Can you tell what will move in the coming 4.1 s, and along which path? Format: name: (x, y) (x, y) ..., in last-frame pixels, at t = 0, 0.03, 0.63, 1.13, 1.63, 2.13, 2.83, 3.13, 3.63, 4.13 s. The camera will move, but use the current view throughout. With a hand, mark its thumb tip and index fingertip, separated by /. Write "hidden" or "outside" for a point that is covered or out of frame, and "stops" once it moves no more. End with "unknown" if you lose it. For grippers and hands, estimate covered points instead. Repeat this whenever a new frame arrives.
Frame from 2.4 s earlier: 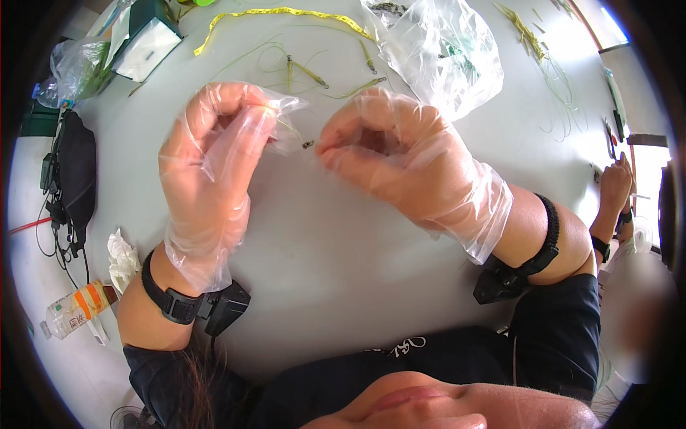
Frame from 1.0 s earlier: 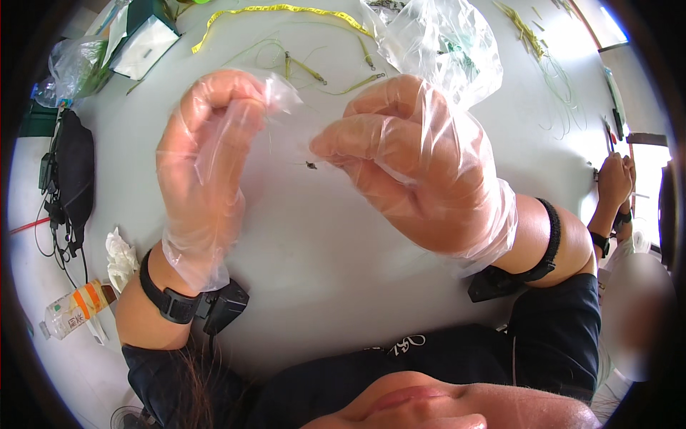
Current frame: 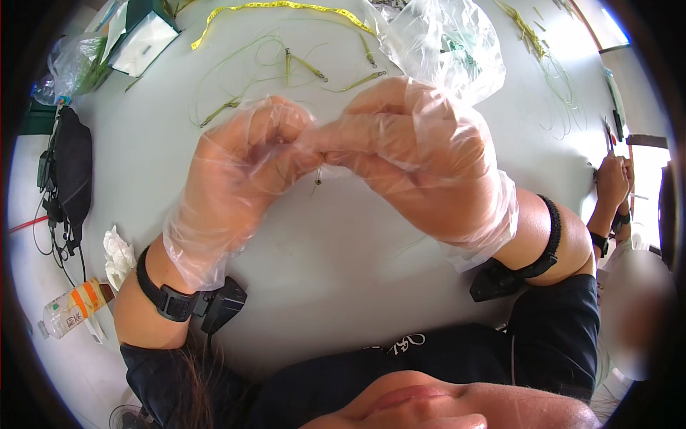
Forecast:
small metal fishing swivel: (318, 181) (316, 181) (316, 158) hidden hidden hidden hidden hidden hidden hidden
thin green fishing line: (319, 172) (318, 172) (326, 139) (343, 148) (344, 156) (338, 129) (325, 128) (368, 258) stops
left hand: (317, 155)/(313, 146) (317, 156)/(312, 147) (310, 138)/(308, 131) (329, 180)/(322, 155) (336, 181)/(329, 128) (311, 157)/(308, 148) (282, 143)/(286, 142) (286, 145)/(290, 144) (292, 154)/(298, 150) (290, 143)/(293, 142)
right hand: (346, 157)/(318, 143) (346, 159)/(318, 147) (361, 137)/(345, 122) (364, 132)/(349, 115) (355, 146)/(341, 130) (374, 135)/(359, 125) (361, 132)/(349, 116) (337, 154)/(332, 130) (339, 146)/(333, 134) (348, 140)/(347, 130)

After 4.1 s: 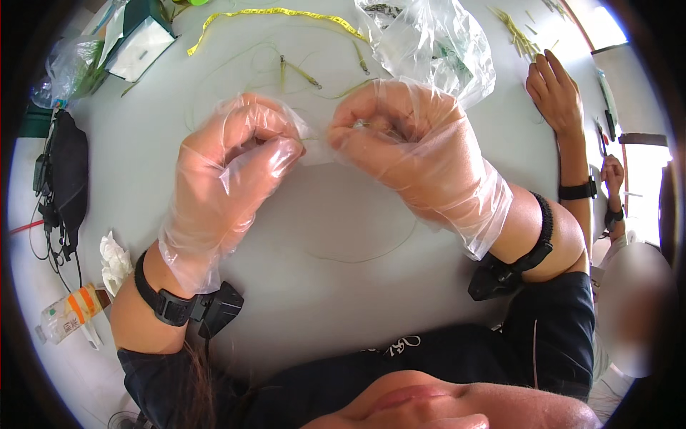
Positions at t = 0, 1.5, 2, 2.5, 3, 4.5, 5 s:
thin green fishing line: (364, 260) (388, 153) (359, 145) (340, 172) (343, 173) (408, 161) (347, 173)
left hand: (286, 150)/(288, 149) (284, 133)/(283, 125) (319, 188)/(321, 175) (321, 185)/(323, 173) (321, 187)/(322, 171) (319, 171)/(319, 163) (320, 184)/(324, 173)

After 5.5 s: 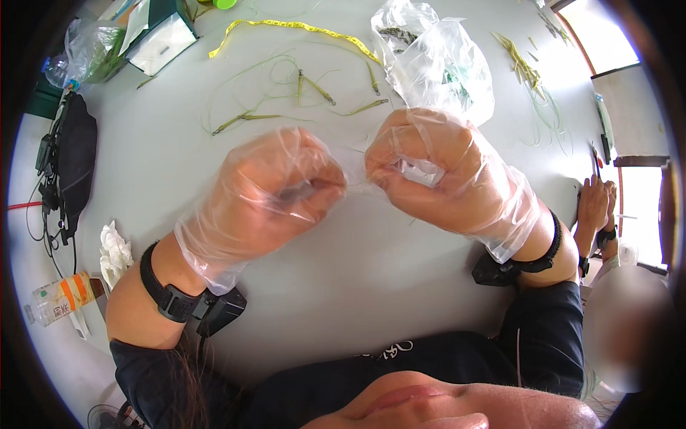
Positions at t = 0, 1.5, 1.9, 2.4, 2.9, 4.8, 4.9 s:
thin green fishing line: (357, 183) (357, 180) (360, 180) (361, 178) (365, 179) (390, 168) (389, 168)
left hand: (329, 194)/(335, 181) (331, 182)/(328, 173) (333, 180)/(326, 173) (333, 180)/(323, 170) unknown
right hand: (389, 177)/(382, 169) (384, 198)/(375, 201) (387, 191)/(378, 196) (385, 187)/(379, 192) (388, 171)/(384, 177) (395, 137)/(388, 142) (396, 136)/(389, 141)

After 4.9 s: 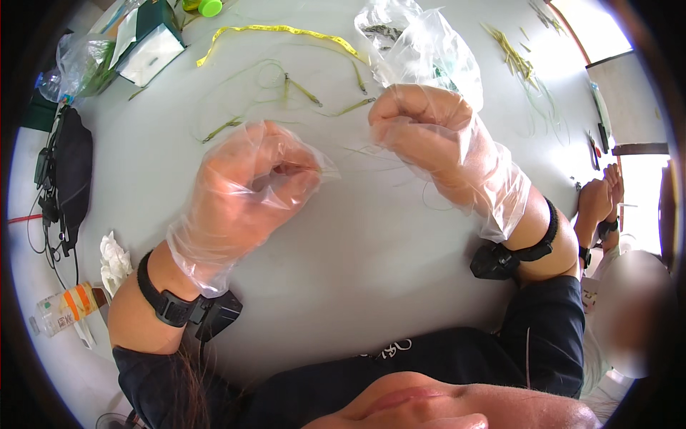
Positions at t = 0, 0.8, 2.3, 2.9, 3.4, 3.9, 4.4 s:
thin green fishing line: (377, 167) (393, 184) (331, 174) (344, 162) (340, 178) (341, 175) (345, 156)
left hand: (313, 182)/(307, 176) (314, 178)/(308, 172) (298, 162)/(301, 158) (290, 156)/(294, 155) (300, 157)/(304, 149) (313, 178)/(318, 167) (306, 177)/(315, 166)
right hand: (382, 135)/(377, 141) (371, 127)/(361, 133) (366, 189)/(352, 178) (374, 140)/(364, 126) (352, 199)/(344, 169) (369, 183)/(367, 174) (375, 154)/(379, 155)

